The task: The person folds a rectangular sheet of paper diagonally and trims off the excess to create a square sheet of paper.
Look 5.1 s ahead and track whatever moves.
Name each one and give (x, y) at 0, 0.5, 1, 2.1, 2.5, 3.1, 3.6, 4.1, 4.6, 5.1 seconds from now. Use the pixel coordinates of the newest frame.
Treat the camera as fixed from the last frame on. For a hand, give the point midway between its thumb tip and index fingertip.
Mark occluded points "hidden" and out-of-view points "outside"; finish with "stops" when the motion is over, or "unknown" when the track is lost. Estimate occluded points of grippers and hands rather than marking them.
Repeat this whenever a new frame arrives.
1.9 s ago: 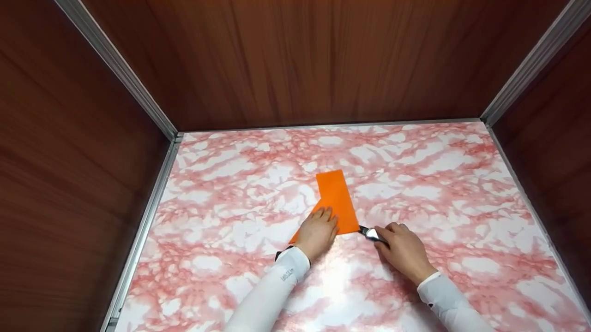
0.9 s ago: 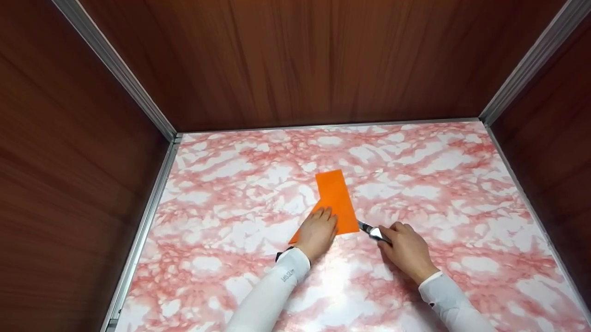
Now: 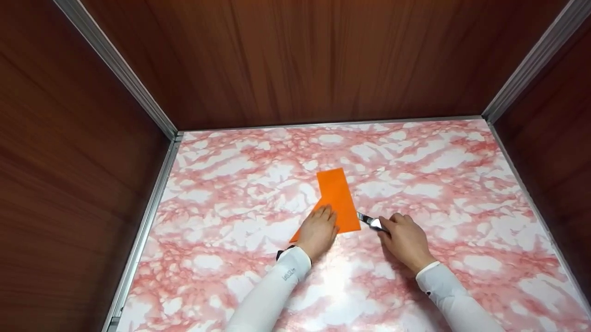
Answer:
black and white utility knife: (376, 224) (376, 223) (369, 224) (373, 223) (366, 219) (366, 217) (372, 217) (366, 212) (365, 207) (366, 207)
right hand: (382, 223) (384, 222) (375, 221) (379, 222) (372, 219) (373, 216) (379, 216) (373, 212) stops

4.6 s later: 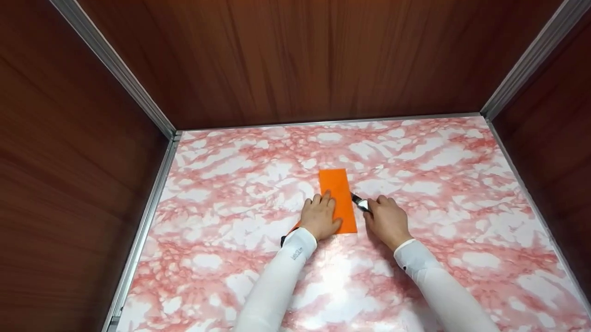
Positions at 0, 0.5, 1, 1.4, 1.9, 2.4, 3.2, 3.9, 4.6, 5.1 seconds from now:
black and white utility knife: (364, 205) (365, 205) (361, 202) (362, 201) (368, 204) (365, 211) (365, 207) (362, 203) (362, 199) (394, 194)
right hand: (371, 206) (372, 206) (368, 202) (369, 201) (374, 205) (372, 211) (372, 208) (370, 206) (371, 202) (400, 198)

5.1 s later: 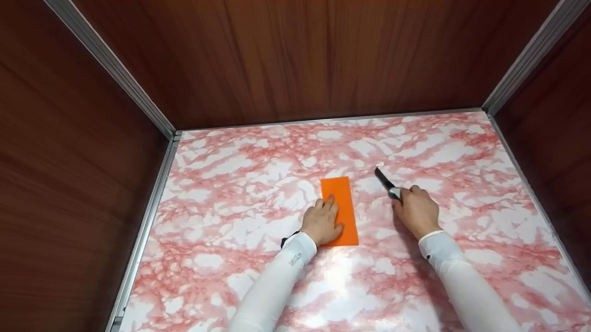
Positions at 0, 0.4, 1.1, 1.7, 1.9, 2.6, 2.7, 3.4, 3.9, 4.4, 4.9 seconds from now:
black and white utility knife: (394, 192) (413, 192) (416, 195) (421, 200) stops
orange paper sheet with diagonal fold: hidden hidden hidden hidden (290, 244) (337, 219) stops
narrow orange paper strip: (341, 211) (341, 211) (341, 211) (341, 211) (338, 202) (371, 206) (378, 206) (383, 205) stops
left hand: (344, 211) (344, 212) (345, 212) (339, 212) (340, 216) (343, 224) stops
right hand: (401, 195) (420, 196) (422, 194) (349, 223) (341, 223) (373, 221) (382, 220) (365, 218) (357, 228) (356, 226) (352, 227)

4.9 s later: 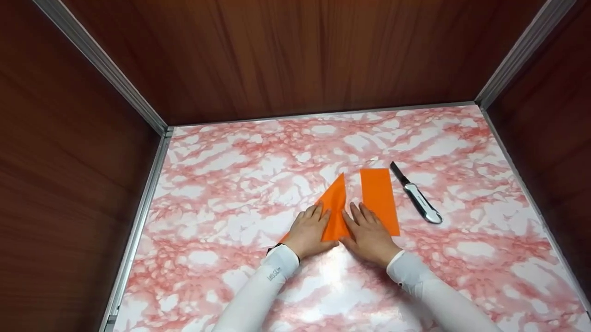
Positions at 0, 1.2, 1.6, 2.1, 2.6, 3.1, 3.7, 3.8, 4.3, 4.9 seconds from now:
orange paper sheet with diagonal fold: (332, 213) (334, 206) (333, 206) (331, 205) (331, 205) (332, 206) (332, 207) (333, 207) (345, 203) (347, 214)
left hand: (339, 221) (330, 221) (332, 219) (337, 226) (337, 225) (339, 225) (338, 223) (334, 222) (341, 219) (324, 204)
right hand: (346, 222) (354, 209) (350, 215) (347, 218) (350, 218) (349, 225) (349, 225) (350, 224) (351, 200) (364, 193)

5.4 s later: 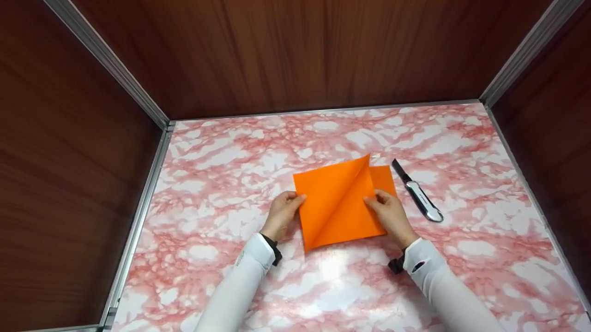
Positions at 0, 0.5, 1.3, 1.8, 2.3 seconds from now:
left hand: (310, 194) (305, 190) (303, 192) (301, 183) (326, 198)
right hand: (370, 192) (369, 196) (360, 197) (352, 192) (347, 196)

